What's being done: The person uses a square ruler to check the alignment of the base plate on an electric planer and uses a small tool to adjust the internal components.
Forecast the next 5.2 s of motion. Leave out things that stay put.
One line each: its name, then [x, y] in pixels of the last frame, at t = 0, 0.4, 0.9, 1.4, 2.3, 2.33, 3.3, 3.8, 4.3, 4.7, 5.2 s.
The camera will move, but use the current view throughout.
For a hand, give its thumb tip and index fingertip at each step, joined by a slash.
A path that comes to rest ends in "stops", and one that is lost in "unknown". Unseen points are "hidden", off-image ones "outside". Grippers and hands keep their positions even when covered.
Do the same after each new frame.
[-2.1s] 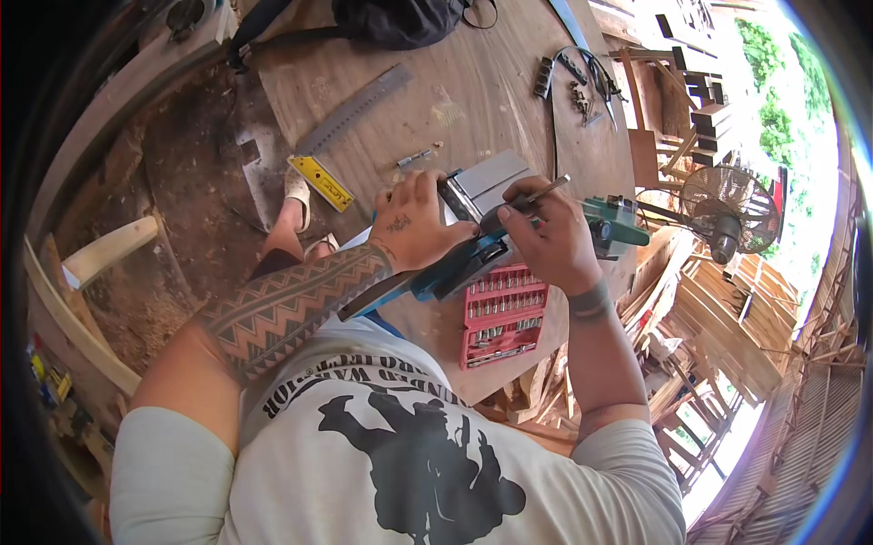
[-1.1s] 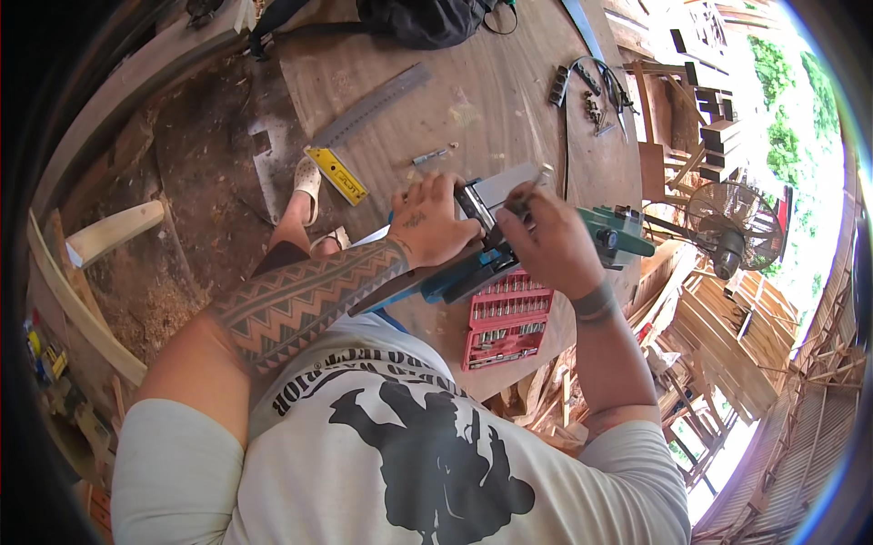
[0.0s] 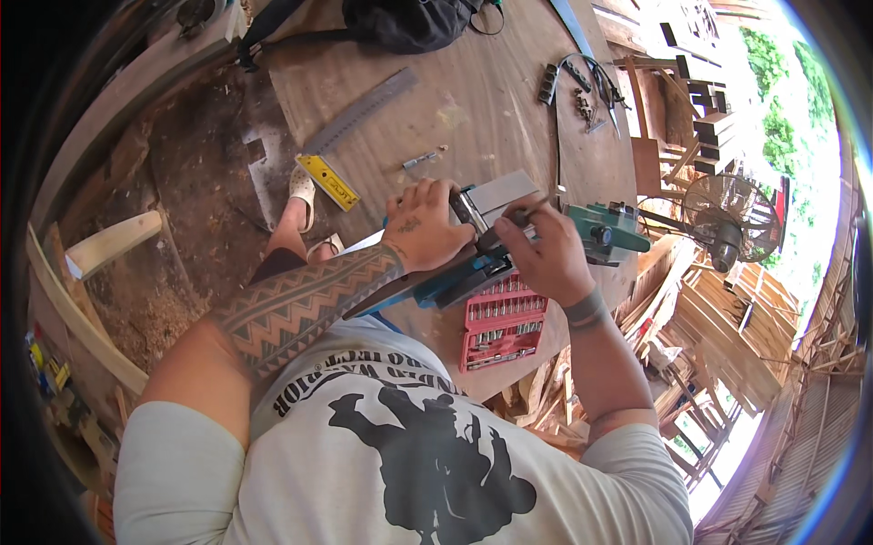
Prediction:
blue electric planer: [460, 248] [460, 250] [455, 237] [444, 238] [452, 241] stops
steel try square with yellow handle: [331, 134] [331, 134] [331, 134] [331, 134] [370, 201] [376, 203] [404, 222] stops
dark-handled nut driver: [521, 217] [552, 171] [458, 128] stops
left hand: [468, 233]/[452, 189] [468, 234]/[451, 187] [449, 240]/[448, 201] [297, 195]/[326, 166] [316, 215]/[323, 202] [323, 218]/[329, 204] [361, 246]/[364, 237] [365, 248]/[365, 234] [361, 245]/[366, 236] stops
right hand: [503, 224]/[509, 215] [536, 169]/[543, 170] [519, 154]/[541, 144] [510, 251]/[520, 237] [500, 271]/[516, 242] [500, 270]/[517, 242] [500, 268]/[511, 236] stops

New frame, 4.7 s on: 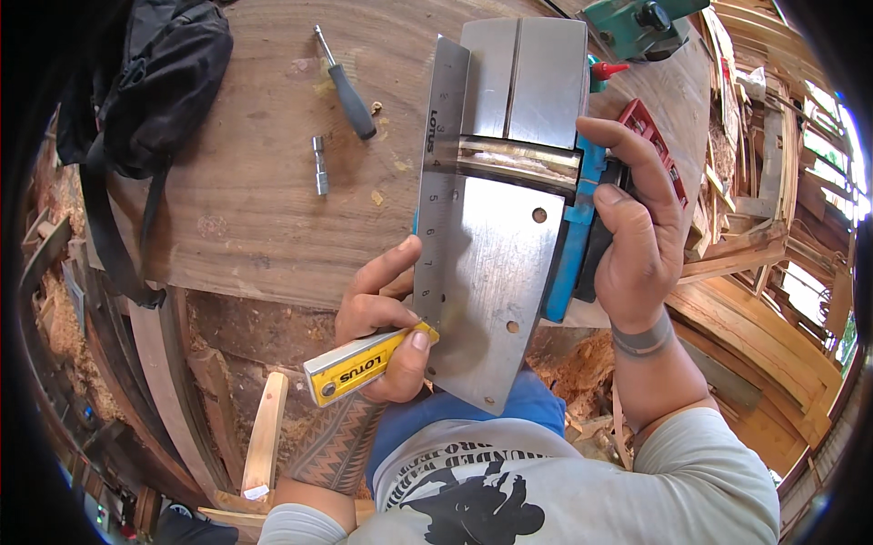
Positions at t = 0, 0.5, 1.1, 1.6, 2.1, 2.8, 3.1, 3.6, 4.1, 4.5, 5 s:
steel try square with yellow handle: [432, 229] [432, 228] [432, 227] [433, 226] [432, 228] [434, 228] [435, 228] [434, 224] [435, 222] [461, 241] [501, 256]
right hand: [609, 196]/[585, 129] [607, 197]/[582, 133] [608, 196]/[582, 132] [609, 188]/[583, 129] [608, 195]/[581, 130] [610, 200]/[586, 126] [612, 191]/[585, 128] [612, 188]/[587, 127] [611, 188]/[583, 130] [606, 203]/[577, 133] [599, 179]/[576, 131]

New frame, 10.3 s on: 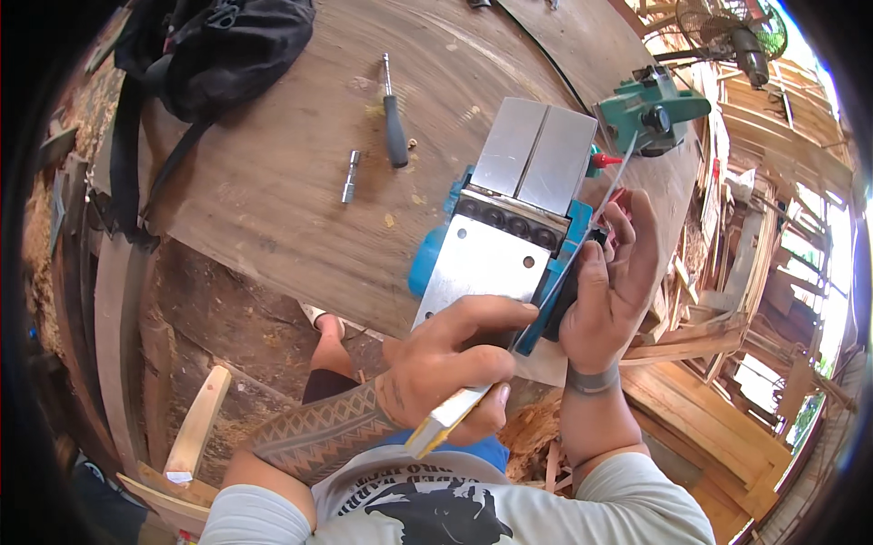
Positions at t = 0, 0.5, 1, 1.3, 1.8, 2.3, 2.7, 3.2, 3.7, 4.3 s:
blue electric planer: [499, 252] [501, 267] [501, 267] [508, 263] [514, 261] [511, 261] [509, 262] [505, 261] [499, 265] [511, 250]
steel try square with yellow handle: [548, 293] [258, 190] [278, 217] [428, 232] [430, 221] [429, 222] [428, 222] [427, 223] [352, 256] [500, 287]
dark-handled nut driver: [391, 110] [391, 110] [433, 75] [457, 112] [466, 117] [469, 88] [462, 105] [433, 75] [424, 82] [424, 82]
left hand: [505, 382]/[504, 377] [298, 254]/[298, 237] [348, 291]/[327, 284] [496, 351]/[462, 319] [513, 337]/[483, 301] [513, 338]/[486, 301] [516, 335]/[491, 298] [509, 337]/[483, 300] [394, 380]/[364, 366] [473, 431]/[461, 403]
right hand: [587, 248]/[639, 193] [455, 105]/[479, 89] [418, 81]/[454, 77] [453, 124]/[462, 108] [461, 119]/[468, 106] [453, 101]/[461, 93] [444, 121]/[453, 107] [427, 84]/[446, 82] [469, 80]/[498, 59] [587, 239]/[584, 199]

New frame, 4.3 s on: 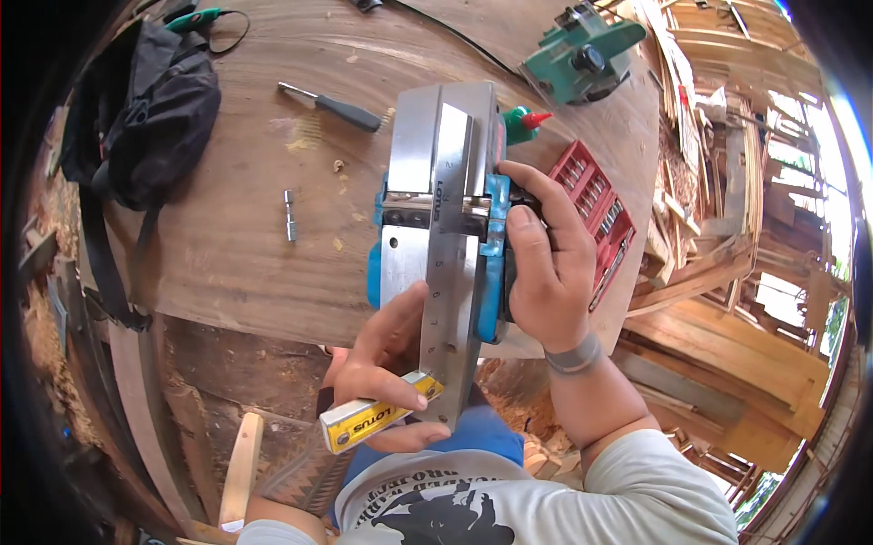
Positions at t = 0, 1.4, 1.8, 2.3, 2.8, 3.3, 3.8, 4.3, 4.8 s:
steel try square with yellow handle: [441, 286] [431, 286] [433, 285] [433, 286] [431, 285] [436, 282] [437, 281] [436, 281] [496, 301]
left hand: [451, 433]/[424, 411] [453, 400]/[425, 364] [454, 401]/[425, 365] [455, 396]/[426, 363] [454, 396]/[427, 362] [447, 395]/[429, 364] [449, 400]/[427, 371] [449, 400]/[428, 371] [477, 391]/[457, 378]
right hand: [520, 212]/[509, 170] [515, 237]/[504, 171] [511, 235]/[504, 172] [507, 222]/[504, 172] [506, 210]/[503, 172] [509, 225]/[502, 174] [509, 224]/[503, 172] [508, 216]/[504, 172] [505, 224]/[564, 155]

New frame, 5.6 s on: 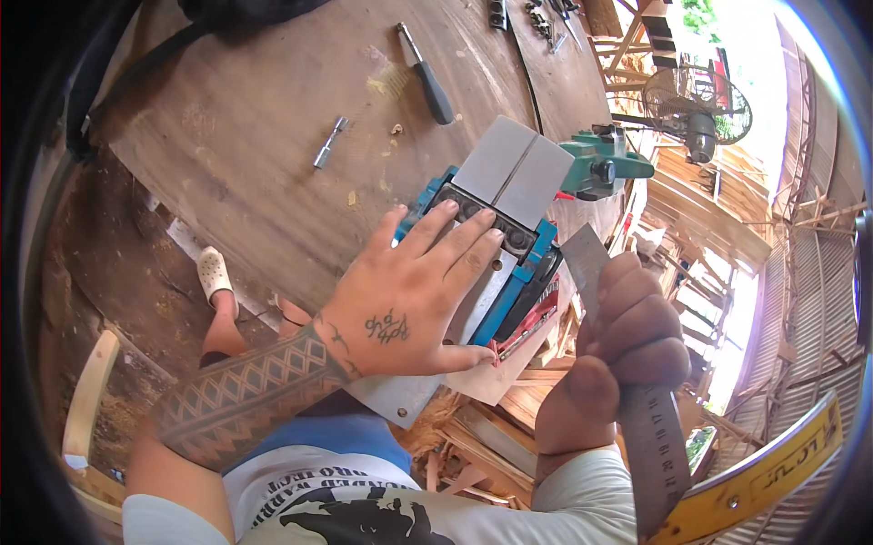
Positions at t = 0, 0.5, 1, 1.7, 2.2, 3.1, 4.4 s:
blue electric planer: [471, 259] [470, 261] [474, 259] [483, 266] [484, 266] [488, 263] [495, 266]
steel try square with yellow handle: [644, 409] [583, 402] [601, 398] [628, 208] [627, 350] [632, 354] [675, 346]
left hand: [480, 352]/[490, 233] [480, 340]/[497, 230] [486, 341]/[501, 235] [486, 337]/[494, 242] stops
right hand: [566, 360]/[613, 368] [492, 328]/[543, 343] [500, 300]/[543, 317] [491, 239]/[535, 244] [542, 338]/[573, 298] [547, 338]/[579, 305] [586, 308]/[611, 293]

